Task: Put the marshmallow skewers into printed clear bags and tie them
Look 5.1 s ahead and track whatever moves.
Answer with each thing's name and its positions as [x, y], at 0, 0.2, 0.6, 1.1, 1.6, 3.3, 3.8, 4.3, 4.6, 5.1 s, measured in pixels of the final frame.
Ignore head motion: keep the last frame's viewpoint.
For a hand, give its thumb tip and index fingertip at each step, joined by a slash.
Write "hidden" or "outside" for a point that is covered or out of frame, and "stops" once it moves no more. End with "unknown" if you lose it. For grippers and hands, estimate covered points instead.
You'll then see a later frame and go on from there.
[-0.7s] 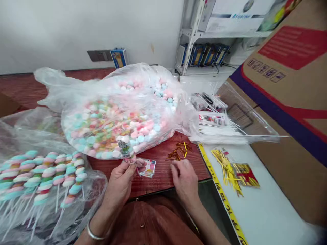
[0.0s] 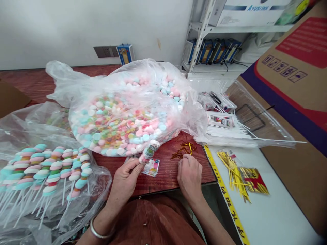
marshmallow skewer in printed bag: [148, 153] [159, 158] [164, 157] [155, 144] [156, 146] [138, 181] [99, 197] hidden hidden hidden
gold twist tie: hidden [190, 159] [155, 165] [150, 160] [147, 160] hidden hidden hidden hidden hidden
left hand: [144, 164]/[147, 167] [144, 164]/[152, 165] [151, 167]/[155, 167] [150, 158]/[151, 156] [147, 161]/[150, 157] [124, 196]/[143, 161] [86, 219]/[103, 183] outside/[72, 242] [147, 190]/[152, 187] [149, 172]/[152, 173]
right hand: [183, 161]/[181, 162] [185, 161]/[184, 163] [156, 164]/[157, 174] [152, 160]/[153, 168] [150, 160]/[150, 167] unknown

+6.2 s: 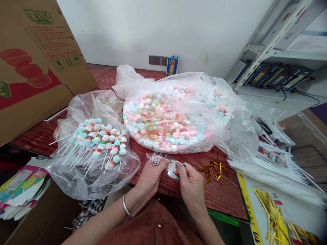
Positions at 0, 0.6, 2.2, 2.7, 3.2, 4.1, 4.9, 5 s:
printed clear bag: [165, 165] [161, 161] hidden hidden [159, 158] [160, 163] [162, 156] [163, 156]
pastel marshmallow skewer: hidden hidden hidden [74, 136] [135, 139] [185, 176] [173, 172] [173, 172]
left hand: [169, 160]/[165, 160] [157, 149]/[158, 152] unknown
right hand: [177, 164]/[178, 177] [171, 173]/[168, 163] [64, 151]/[62, 156] [62, 144]/[65, 149] [144, 164]/[142, 169] [213, 205]/[205, 195] [188, 195]/[179, 193] [186, 197]/[182, 191]

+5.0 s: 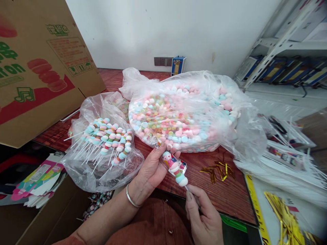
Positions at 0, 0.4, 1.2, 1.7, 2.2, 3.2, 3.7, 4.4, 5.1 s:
printed clear bag: [165, 154] [168, 154] [167, 154] [170, 150] [169, 152] [167, 151] [169, 151] [169, 151] [172, 155]
pastel marshmallow skewer: [175, 169] [175, 168] [173, 164] [172, 155] [169, 155] [167, 152] [169, 152] [170, 152] [171, 156]
left hand: [166, 143]/[165, 143] [165, 144]/[169, 146] [166, 140]/[169, 140] [178, 147]/[181, 150] [169, 141]/[174, 147] [181, 158]/[191, 164] [184, 166]/[188, 160] [179, 166]/[183, 162] [172, 163]/[173, 161]
right hand: [187, 194]/[183, 188] [187, 192]/[183, 195] [184, 187]/[181, 183] [181, 176]/[178, 186] [177, 181]/[176, 189] [183, 174]/[179, 176] [186, 171]/[182, 180] [179, 171]/[174, 170] [214, 179]/[209, 179]

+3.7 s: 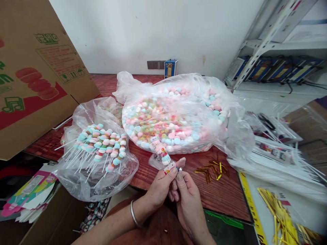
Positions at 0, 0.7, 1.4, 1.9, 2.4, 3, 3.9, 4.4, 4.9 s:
printed clear bag: [162, 154] [163, 154] [165, 158] [172, 160] [172, 159] [183, 152] [175, 150] [175, 154] [189, 158]
pastel marshmallow skewer: [162, 155] [163, 155] [165, 159] [172, 161] [171, 159] [182, 154] [175, 152] [174, 155] [188, 159]
gold twist tie: hidden hidden hidden hidden hidden [183, 172] [179, 174] [186, 168] [176, 161]
left hand: [178, 168]/[183, 162] [172, 169]/[176, 164] [166, 166]/[167, 163] [169, 169]/[168, 168] [168, 167]/[168, 169] [182, 165]/[182, 169] [177, 165]/[178, 166] [173, 162]/[174, 166] [172, 164]/[176, 160]
right hand: [179, 173]/[176, 182] [172, 173]/[168, 172] [208, 179]/[204, 179] [221, 165]/[217, 162] unknown

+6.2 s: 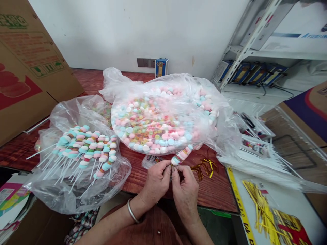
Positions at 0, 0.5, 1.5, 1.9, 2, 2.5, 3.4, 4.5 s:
printed clear bag: [182, 155] [182, 171] hidden hidden hidden hidden hidden hidden
pastel marshmallow skewer: [181, 156] [182, 171] hidden hidden hidden hidden hidden hidden
printed clear bag: hidden hidden [157, 166] [157, 166] [157, 166] [157, 164] [165, 169] [163, 179]
left hand: [170, 167]/[177, 164] [166, 178]/[186, 180] unknown
right hand: [176, 169]/[173, 172] [183, 179]/[183, 187] [173, 166]/[173, 163] [172, 165]/[171, 166] [172, 165]/[170, 165] [173, 165]/[172, 167] [181, 173]/[181, 173] [176, 184]/[174, 186]

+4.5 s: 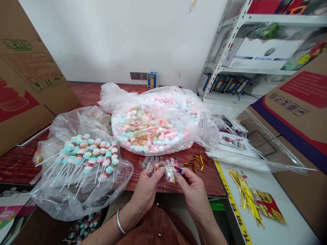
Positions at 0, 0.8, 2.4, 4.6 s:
printed clear bag: [163, 170] [156, 161] [158, 166] [155, 161]
left hand: [164, 168]/[165, 164] [155, 154]/[153, 158] [157, 159]/[159, 158] [153, 155]/[151, 159]
right hand: [174, 173]/[173, 176] [173, 157]/[167, 168] [102, 176]/[106, 174] unknown

